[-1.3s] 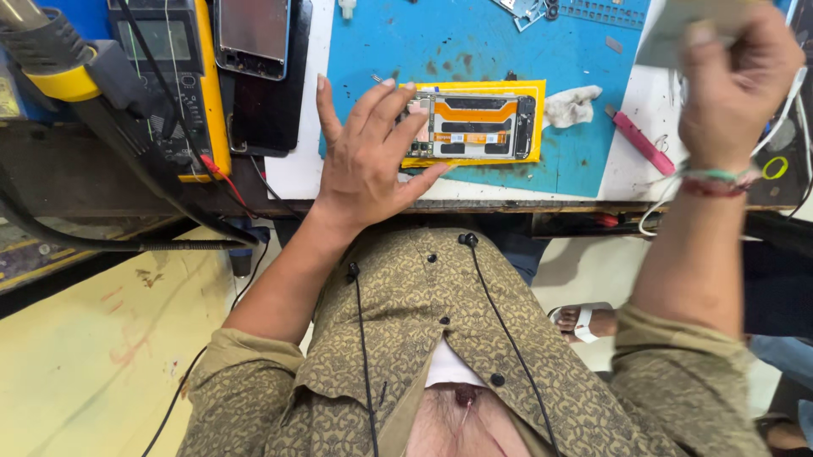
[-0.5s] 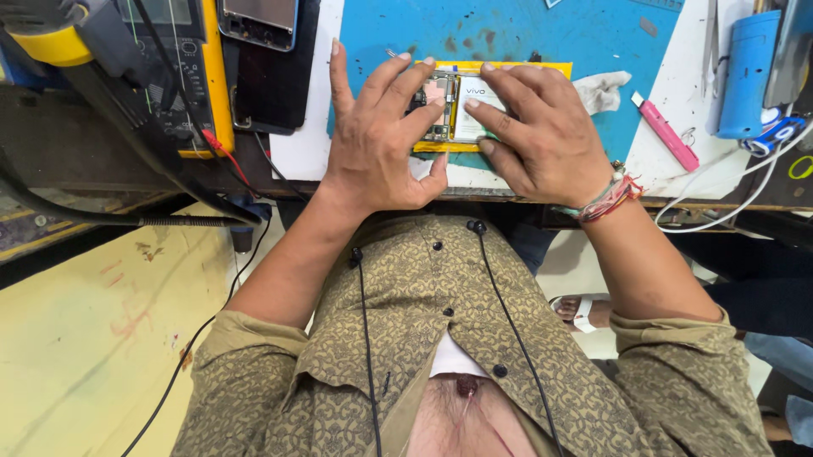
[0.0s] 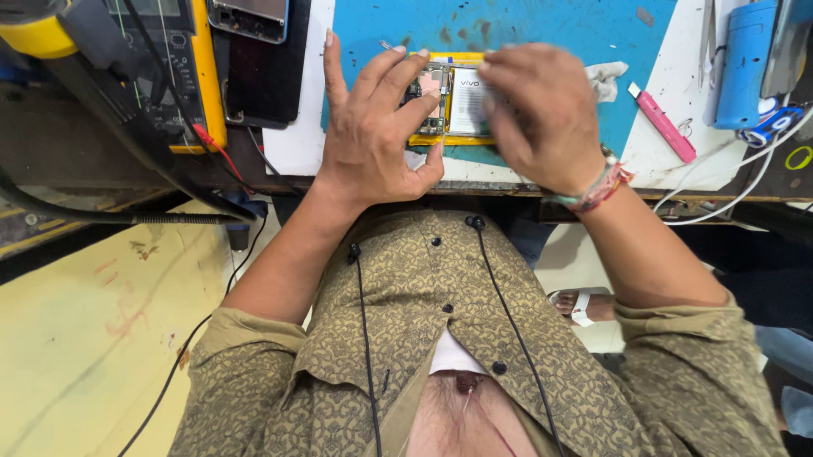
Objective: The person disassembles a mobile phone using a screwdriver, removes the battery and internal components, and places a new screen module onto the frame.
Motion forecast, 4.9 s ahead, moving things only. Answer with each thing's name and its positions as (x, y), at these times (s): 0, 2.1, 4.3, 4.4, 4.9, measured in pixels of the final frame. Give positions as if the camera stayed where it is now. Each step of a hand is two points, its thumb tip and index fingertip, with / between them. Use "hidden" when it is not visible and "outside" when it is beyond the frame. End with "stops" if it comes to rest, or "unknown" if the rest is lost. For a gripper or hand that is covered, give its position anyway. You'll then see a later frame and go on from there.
blue phone back frame with grey plate: (249, 13) (249, 13) hidden (297, 54) (544, 73)
black motherboard cover: hidden (477, 16) (444, 109) stops
left hand: (435, 148)/(431, 102) (393, 96)/(391, 54) unknown
right hand: (486, 104)/(485, 72) (504, 10)/outside (560, 114)/(574, 108) (548, 115)/(563, 104) (514, 121)/(544, 74)

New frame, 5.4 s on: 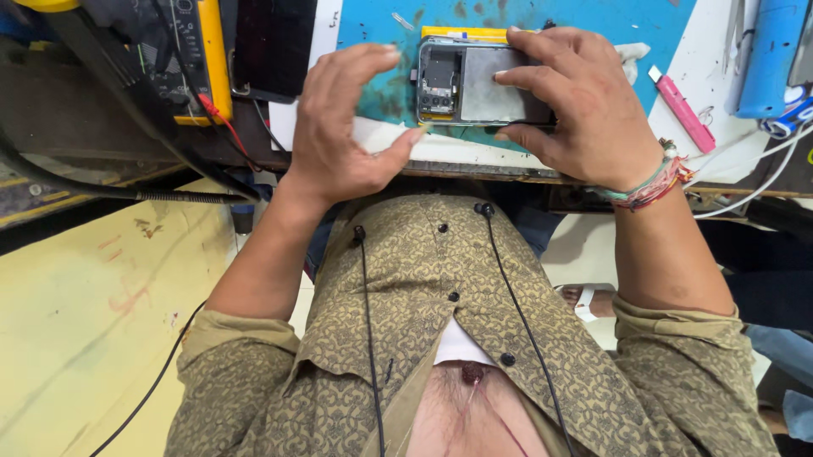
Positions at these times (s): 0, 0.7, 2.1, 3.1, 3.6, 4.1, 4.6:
opened smartphone body: (485, 85) (482, 80) (503, 73) (491, 104) (507, 103) (526, 98) (565, 111)
blue phone back frame with grey plate: (489, 84) (486, 79) (507, 71) (493, 111) (504, 107) (523, 96) (561, 109)
left hand: (413, 130)/(390, 61) (434, 124)/(428, 16) (445, 123)/(447, 36) (456, 116)/(488, 99) (466, 112)/(488, 89) (489, 108)/(509, 71) (528, 109)/(564, 83)
right hand: (504, 137)/(508, 80) (500, 136)/(501, 73) (461, 149)/(469, 104) (530, 118)/(502, 101) (560, 112)/(540, 99) (573, 105)/(586, 85) (574, 113)/(601, 83)

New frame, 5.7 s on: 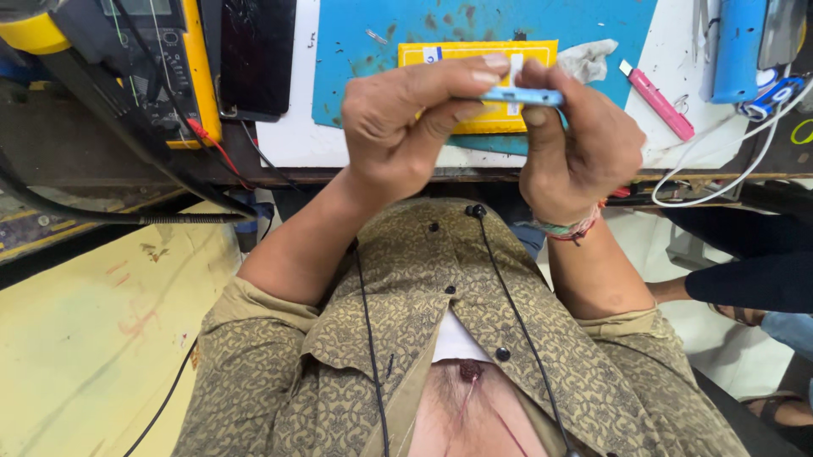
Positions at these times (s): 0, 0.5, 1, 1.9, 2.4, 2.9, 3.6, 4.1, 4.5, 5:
opened smartphone body: (514, 96) (477, 62) (462, 53) (484, 99) (487, 101) (484, 92) stops
blue phone back frame with grey plate: (514, 95) (475, 42) (474, 35) (485, 97) (489, 101) (487, 91) stops
red precision screwdriver: hidden hidden hidden hidden hidden hidden (621, 95) (616, 96) (614, 98) (604, 96)
left hand: (471, 97)/(482, 74) (468, 81)/(476, 48) (425, 56)/(433, 32) (514, 131)/(525, 81) (467, 151)/(447, 32) (459, 140)/(429, 27) (455, 139)/(424, 32) stops
right hand: (528, 98)/(552, 59) (516, 86)/(540, 42) (513, 100)/(549, 57) (641, 104)/(659, 79) outside unknown

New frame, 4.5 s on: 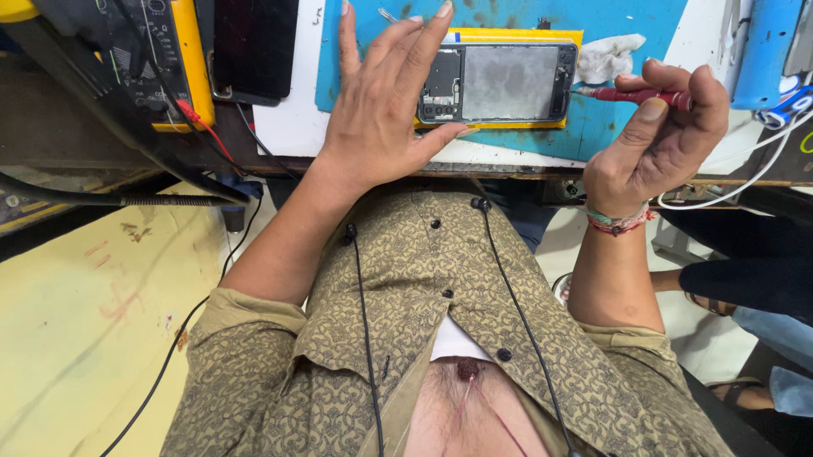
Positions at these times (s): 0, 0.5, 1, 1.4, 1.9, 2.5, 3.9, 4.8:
opened smartphone body: (497, 84) (496, 82) (497, 86) (496, 88) (498, 88) (497, 88) (503, 71) (447, 80)
blue phone back frame with grey plate: (499, 84) (499, 82) (499, 86) (498, 88) (500, 88) (500, 88) (503, 70) (466, 77)
black motherboard cover: (442, 84) (442, 83) (441, 85) (441, 87) (443, 88) (445, 87) (456, 73) (448, 75)
red precision screwdriver: (638, 96) (629, 95) (637, 91) (622, 90) (603, 94) (600, 94) (517, 80) outside
left hand: (465, 132)/(436, 16) (463, 131)/(437, 13) (466, 132)/(436, 16) (464, 136)/(435, 16) (469, 136)/(440, 11) (471, 136)/(441, 13) (447, 146)/(422, 68) (371, 72)/(336, 26)
right hand: (655, 104)/(709, 72) (622, 88)/(658, 73) (614, 101)/(655, 101) (610, 100)/(649, 99) (614, 92)/(657, 106) (605, 93)/(651, 97) (501, 121)/(512, 47) outside

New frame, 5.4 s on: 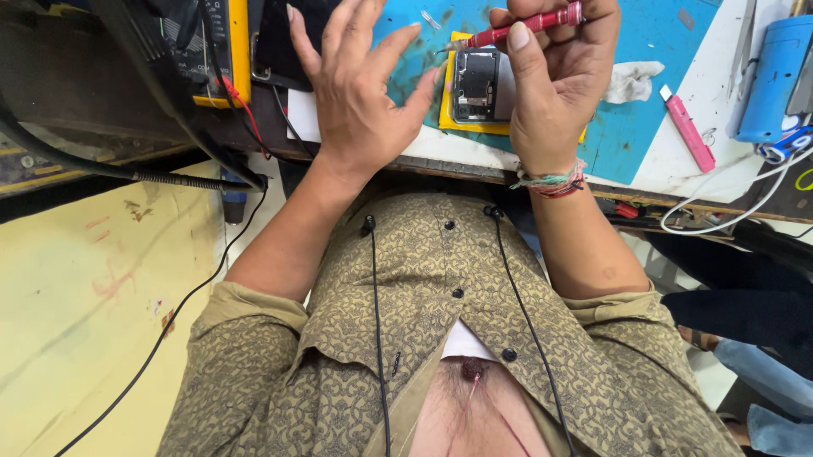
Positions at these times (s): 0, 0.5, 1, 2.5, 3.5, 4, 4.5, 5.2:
opened smartphone body: (506, 88) (506, 88) (498, 88) (503, 97) (515, 105) (532, 96) stops
blue phone back frame with grey plate: (506, 88) (506, 88) (499, 88) (506, 100) (519, 108) (537, 97) stops
red precision screwdriver: (518, 28) (501, 53) (513, 38) (489, 28) hidden hidden hidden (491, 36)
left hand: (432, 72)/(417, 43) (429, 83)/(426, 73) (473, 118)/(445, 40) (470, 129)/(449, 51) (476, 131)/(455, 53) (461, 125)/(433, 37) (377, 78)/(356, 33) (422, 76)/(413, 63)
right hand: (519, 33)/outside (487, 60)/(534, 9) (510, 38)/outside (497, 34)/(515, 20) (482, 43)/(513, 19) unknown

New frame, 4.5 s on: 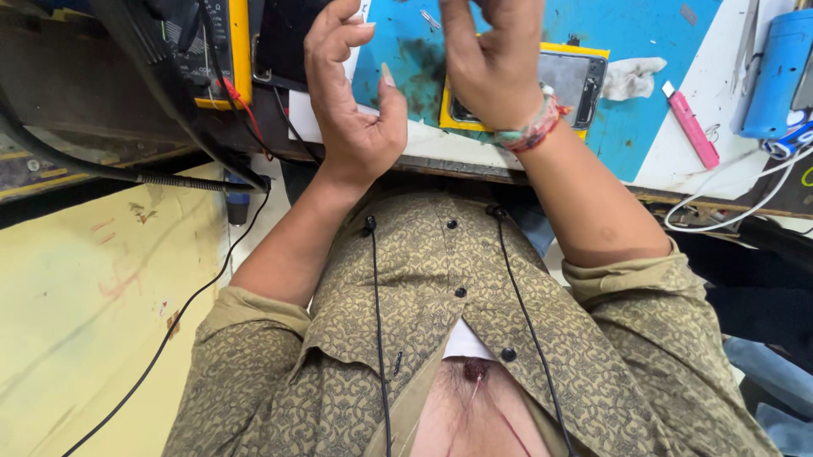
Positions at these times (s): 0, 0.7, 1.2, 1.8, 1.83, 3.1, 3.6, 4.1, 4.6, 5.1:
opened smartphone body: (549, 86) (549, 86) (549, 86) (521, 91) (521, 92) (524, 95) (520, 98) (529, 104) stops
blue phone back frame with grey plate: (555, 86) (555, 86) (555, 86) (521, 91) (521, 92) (526, 96) (521, 98) (531, 110) stops
red precision screwdriver: hidden (499, 34) (479, 62) (544, 42) (544, 42) (520, 48) (519, 55) (577, 21) (563, 62) (522, 12)
left hand: (385, 77)/(365, 32) (429, 75)/(420, 62) (433, 85)/(426, 73) (471, 133)/(461, 83) (471, 133)/(461, 85) (475, 132)/(461, 88) (472, 135)/(464, 90) (399, 42)/(431, 4) (399, 41)/(412, 29) (433, 29)/(445, 24)

